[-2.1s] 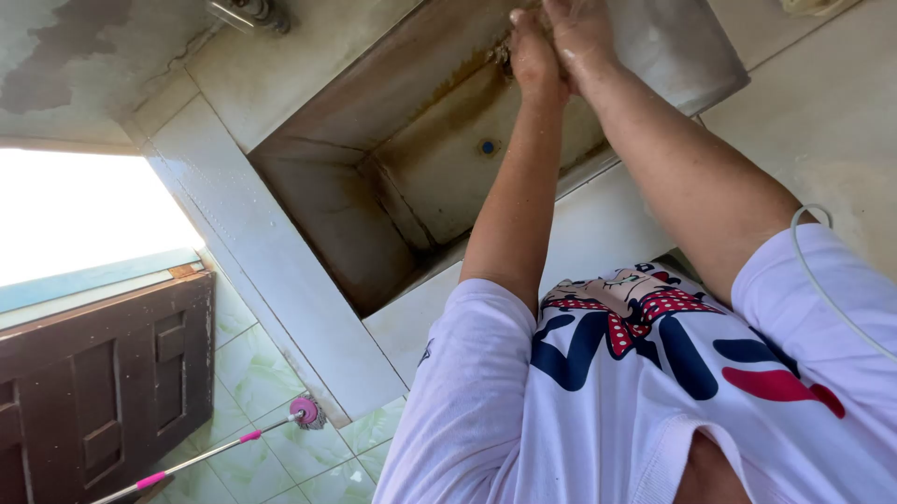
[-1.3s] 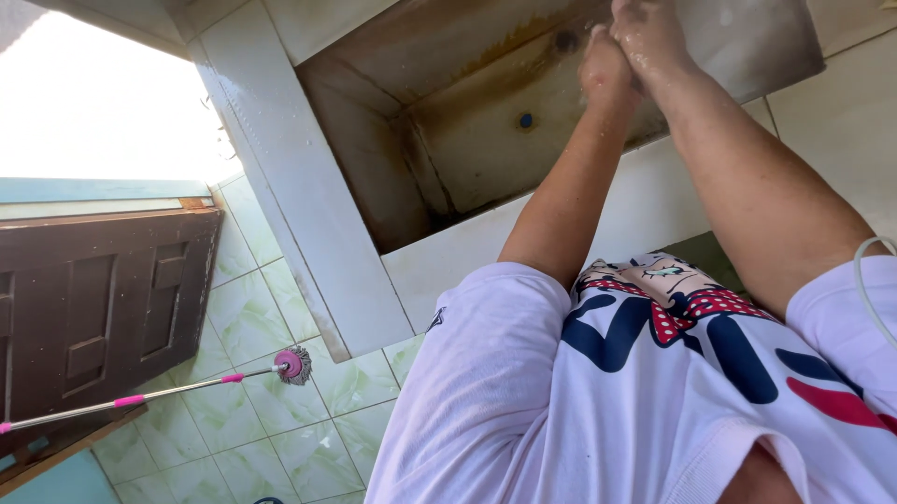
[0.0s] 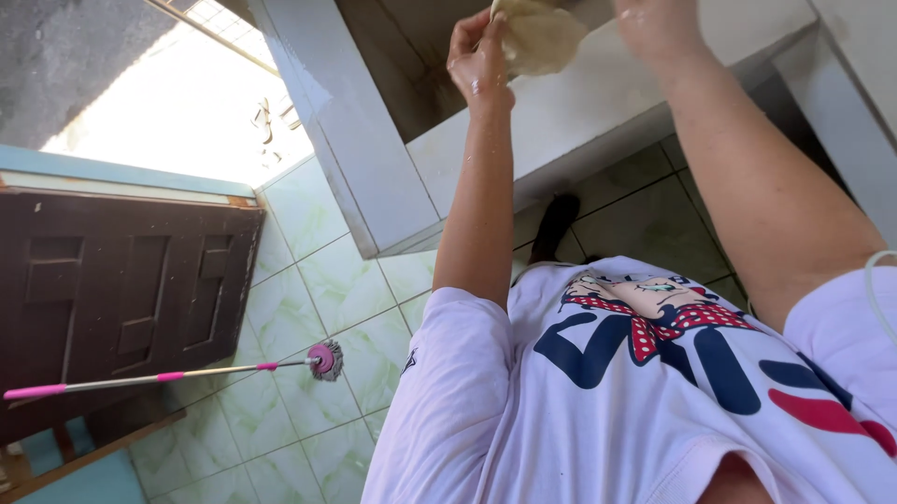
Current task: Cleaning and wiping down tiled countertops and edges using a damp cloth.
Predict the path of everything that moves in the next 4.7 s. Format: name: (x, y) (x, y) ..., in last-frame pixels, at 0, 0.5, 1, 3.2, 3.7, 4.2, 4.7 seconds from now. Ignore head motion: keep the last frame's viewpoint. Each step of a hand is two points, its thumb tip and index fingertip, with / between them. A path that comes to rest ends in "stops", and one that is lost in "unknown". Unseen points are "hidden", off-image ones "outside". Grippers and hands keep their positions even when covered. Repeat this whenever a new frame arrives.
pale yellow cleaning cloth: (537, 36) (532, 44) (530, 30) outside (559, 79) (476, 93) (514, 70)
left hand: (499, 16)/(491, 16) (502, 40)/(487, 57) (506, 22)/(498, 34) (703, 15)/outside (480, 116)/(511, 99) (437, 146)/(458, 112) (481, 127)/(518, 112)

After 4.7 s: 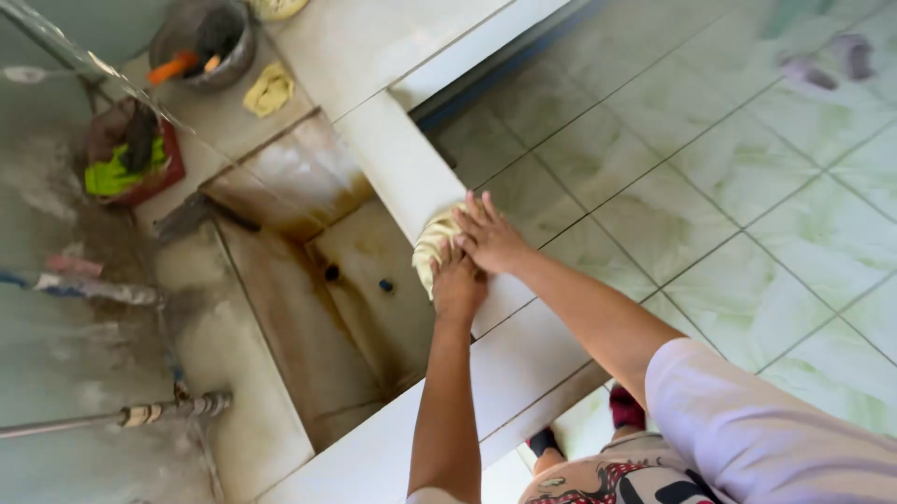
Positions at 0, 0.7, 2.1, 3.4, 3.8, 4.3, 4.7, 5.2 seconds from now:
pale yellow cleaning cloth: (437, 244) (527, 372) (432, 184) (526, 376) (538, 424) (479, 401) (461, 372) (456, 399)
left hand: (483, 269)/(469, 239) (555, 406)/(553, 379) (441, 211)/(440, 203) (506, 397)/(510, 383) (523, 458)/(517, 436) (438, 429)/(418, 405) (462, 378)/(443, 349) (469, 438)/(471, 412)
right hand: (456, 239)/(455, 208) (571, 394)/(562, 367) (441, 181)/(435, 170) (517, 367)/(525, 366) (545, 373)/(549, 379) (521, 340)/(532, 310) (453, 362)/(468, 320) (488, 422)/(479, 395)

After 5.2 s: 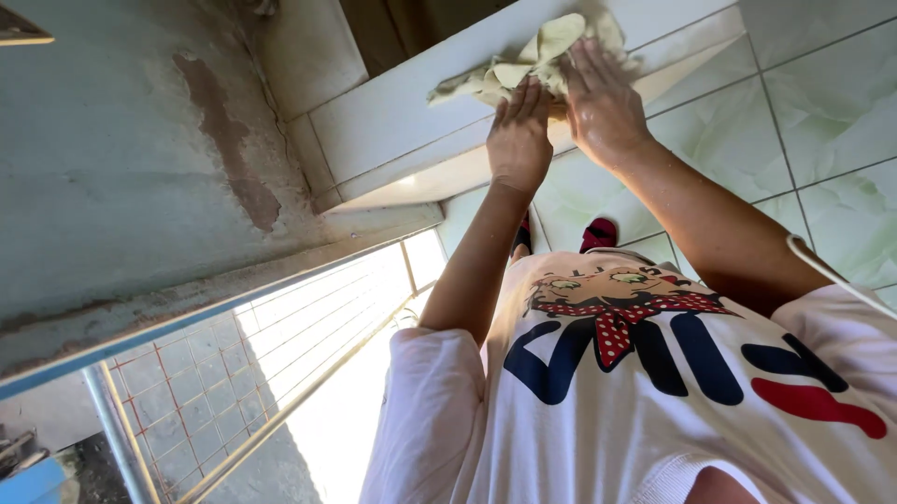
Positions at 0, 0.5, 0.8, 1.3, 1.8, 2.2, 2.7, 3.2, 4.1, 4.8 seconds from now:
pale yellow cleaning cloth: (540, 64) (595, 44) (547, 61) (381, 140) (425, 111) (529, 15) (377, 78) (301, 107) (283, 44) (298, 95)
left hand: (540, 116)/(549, 89) (627, 76)/(631, 63) (553, 108)/(554, 101) (392, 180)/(390, 171) (453, 135)/(447, 103) (547, 74)/(517, 21) (402, 123)/(388, 95) (368, 177)/(328, 152) (333, 106)/(314, 71) (345, 132)/(318, 108)
right hand: (570, 95)/(571, 59) (648, 79)/(665, 23) (567, 105)/(567, 62) (395, 174)/(380, 142) (470, 110)/(459, 82) (534, 22)/outside (389, 89)/(380, 50) (320, 145)/(308, 103) (318, 70)/(299, 27) (331, 117)/(321, 92)

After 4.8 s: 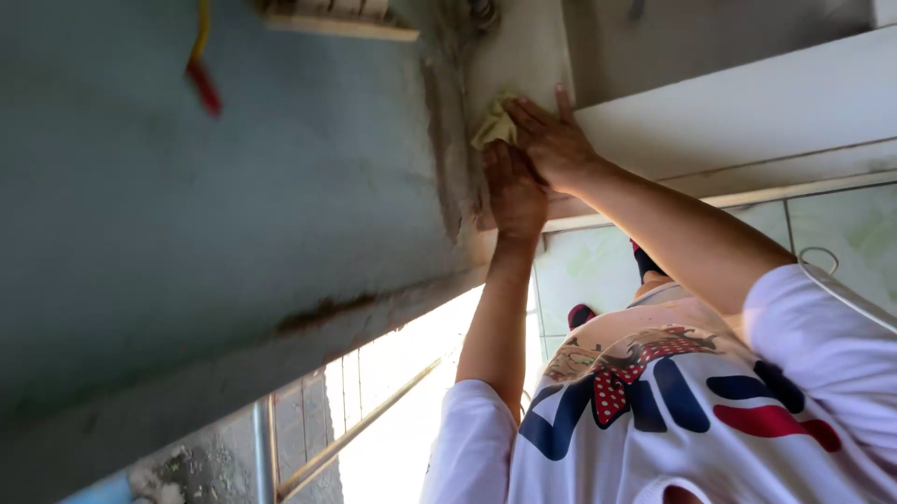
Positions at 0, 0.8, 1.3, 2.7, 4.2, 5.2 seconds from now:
pale yellow cleaning cloth: (498, 127) (484, 97) (490, 175) (565, 90) outside (546, 144)
left hand: (531, 170)/(512, 143) (509, 150)/(489, 127) (516, 223)/(499, 197) (605, 121)/(579, 92) (561, 29)/outside (622, 183)/(613, 162)
right hand: (523, 153)/(519, 128) (508, 141)/(489, 111) (512, 213)/(495, 181) (606, 105)/(588, 61) (521, 2)/outside (593, 160)/(564, 159)

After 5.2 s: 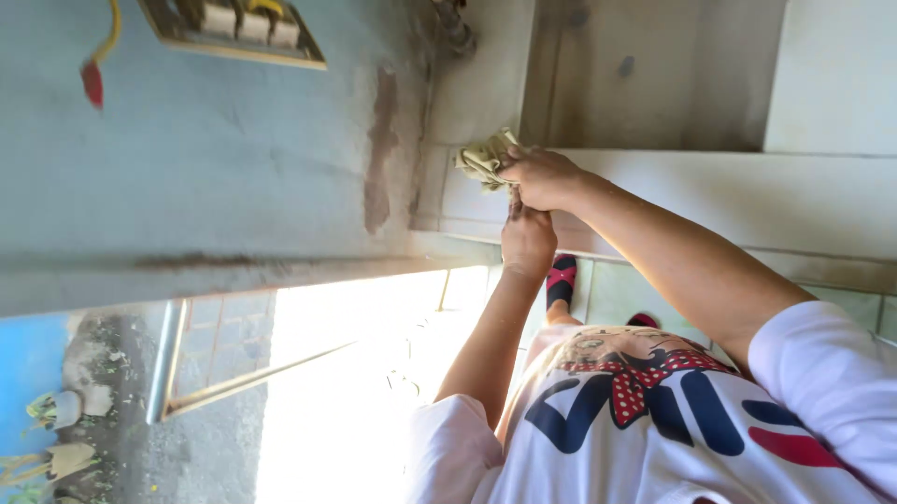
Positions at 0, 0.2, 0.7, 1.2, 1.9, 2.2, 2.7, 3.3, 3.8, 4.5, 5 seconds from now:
pale yellow cleaning cloth: (488, 160) (548, 185) (710, 180) (515, 163) (668, 224) (863, 290) (793, 289) (469, 243) (519, 257) (685, 291) (459, 261)
left hand: (542, 212)/(540, 192) (612, 247)/(608, 237) (657, 236)/(681, 214) (513, 216)/(516, 208) (657, 290)/(679, 272) (781, 338)/(822, 319) (700, 291)/(685, 284) (467, 249)/(482, 243) (536, 252)/(534, 244) (670, 294)/(669, 281) (466, 253)/(477, 247)
right hand: (523, 185)/(502, 177) (590, 214)/(565, 197) (702, 212)/(735, 178) (512, 179)/(503, 142) (679, 259)/(669, 240) (852, 326)/(876, 290) (790, 293)/(826, 302) (457, 251)/(461, 250) (547, 262)/(546, 264) (701, 292)/(703, 298) (473, 258)/(474, 259)

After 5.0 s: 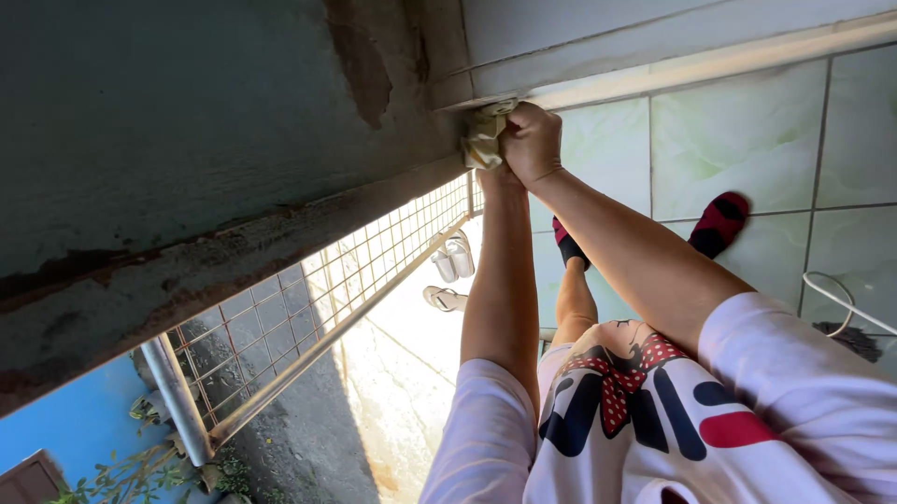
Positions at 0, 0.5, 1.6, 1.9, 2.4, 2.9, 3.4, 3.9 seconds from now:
pale yellow cleaning cloth: (488, 134) (627, 93) (614, 107) (684, 88) outside outside (620, 109) (706, 65)
left hand: (490, 122)/(502, 110) (626, 86)/(626, 84) (628, 117)/(627, 110) (704, 90)/(684, 84) outside outside (588, 117)/(603, 110) (682, 77)/(699, 61)
right hand: (509, 120)/(511, 121) (656, 75)/(666, 79) (673, 110)/(678, 100) (744, 80)/(743, 74) outside outside (627, 120)/(639, 121) (743, 80)/(747, 73)

